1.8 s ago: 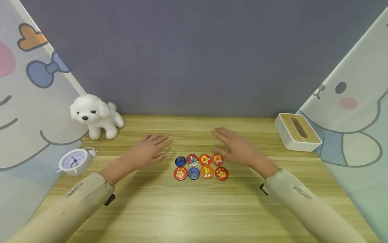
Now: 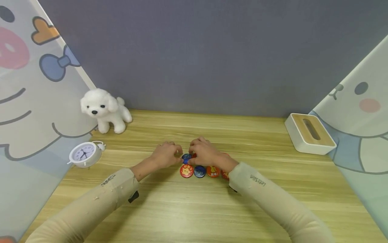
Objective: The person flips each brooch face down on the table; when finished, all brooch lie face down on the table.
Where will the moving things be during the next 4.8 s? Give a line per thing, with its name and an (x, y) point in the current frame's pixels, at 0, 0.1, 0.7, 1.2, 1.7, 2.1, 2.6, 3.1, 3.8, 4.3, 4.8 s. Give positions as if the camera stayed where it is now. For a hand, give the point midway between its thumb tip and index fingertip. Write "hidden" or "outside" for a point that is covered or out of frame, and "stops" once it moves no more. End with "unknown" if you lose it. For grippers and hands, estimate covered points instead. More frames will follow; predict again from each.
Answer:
dark blue round brooch: (187, 159) (187, 159) (187, 157) (187, 157) (186, 156) (185, 152) (185, 152) (183, 149) (186, 150) (187, 152) (187, 156)
left hand: (181, 160) (181, 160) (182, 160) (181, 160) (179, 157) (180, 156) (181, 154) (179, 150) (180, 155) (180, 156) (181, 159)
right hand: (187, 161) (187, 162) (188, 161) (190, 160) (190, 157) (186, 155) (188, 153) (188, 156) (188, 151) (188, 152) (188, 155)

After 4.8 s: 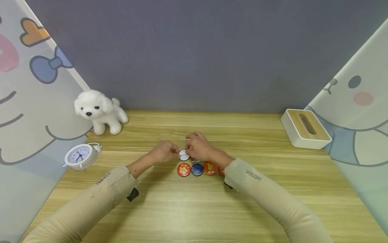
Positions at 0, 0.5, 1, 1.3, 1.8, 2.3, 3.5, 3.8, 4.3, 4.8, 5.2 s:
left hand: (178, 159) (177, 159) (176, 159) (176, 160) (176, 160) (176, 160) (189, 159) stops
right hand: (185, 154) (184, 155) (183, 155) (183, 155) (182, 155) (182, 155) (197, 158) (195, 158) (197, 158) stops

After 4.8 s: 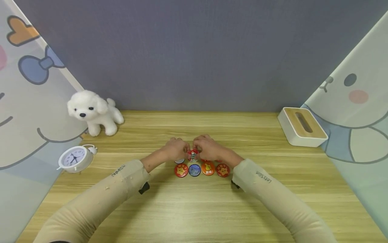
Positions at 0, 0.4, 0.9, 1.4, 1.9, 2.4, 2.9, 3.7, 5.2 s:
red brooch with striped tree design: (193, 155) (192, 154) (192, 153) (191, 152) (192, 150) (190, 145) (191, 143) (194, 147) (192, 154)
left hand: (188, 159) (187, 159) (187, 155) (189, 155) (187, 152) (186, 146) (186, 148) (190, 148) (188, 154)
right hand: (195, 158) (195, 156) (195, 154) (193, 153) (195, 150) (195, 150) (194, 146) (195, 145) (193, 154)

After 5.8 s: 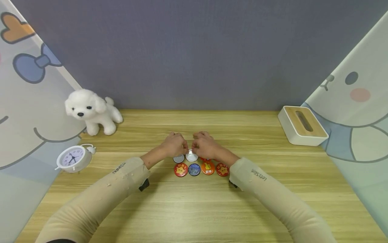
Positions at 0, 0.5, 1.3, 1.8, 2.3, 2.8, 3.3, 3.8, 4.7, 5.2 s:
red brooch with yellow cartoon: (205, 156) (205, 156) (205, 156) (205, 156) (206, 155) (206, 155) (206, 154) (206, 154) (205, 150) (204, 146)
left hand: (186, 155) (185, 154) (190, 152) (200, 156) (200, 157) (201, 158) (202, 158) (203, 158) (197, 147) (197, 145)
right hand: (192, 153) (192, 153) (204, 150) (209, 154) (206, 156) (208, 157) (208, 156) (208, 156) (203, 154) (206, 151)

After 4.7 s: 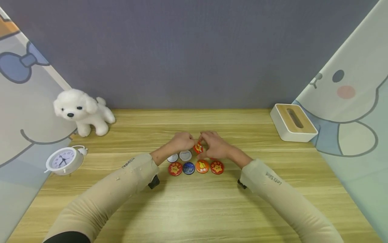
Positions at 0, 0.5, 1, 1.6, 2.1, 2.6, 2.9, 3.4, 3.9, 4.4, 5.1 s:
right hand: (197, 152) (200, 150) (204, 145) (204, 147) (204, 149) (204, 151) (204, 151) (204, 152) (204, 153) (204, 152) (207, 148)

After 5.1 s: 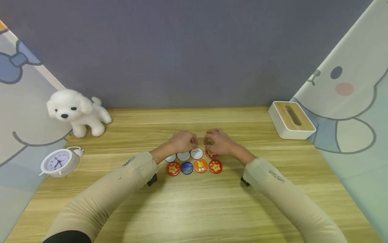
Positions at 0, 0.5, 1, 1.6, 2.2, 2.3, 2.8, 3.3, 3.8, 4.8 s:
left hand: (197, 148) (202, 150) (206, 153) (207, 154) (207, 154) (208, 154) (208, 156) (208, 153) stops
right hand: (205, 147) (214, 150) stops

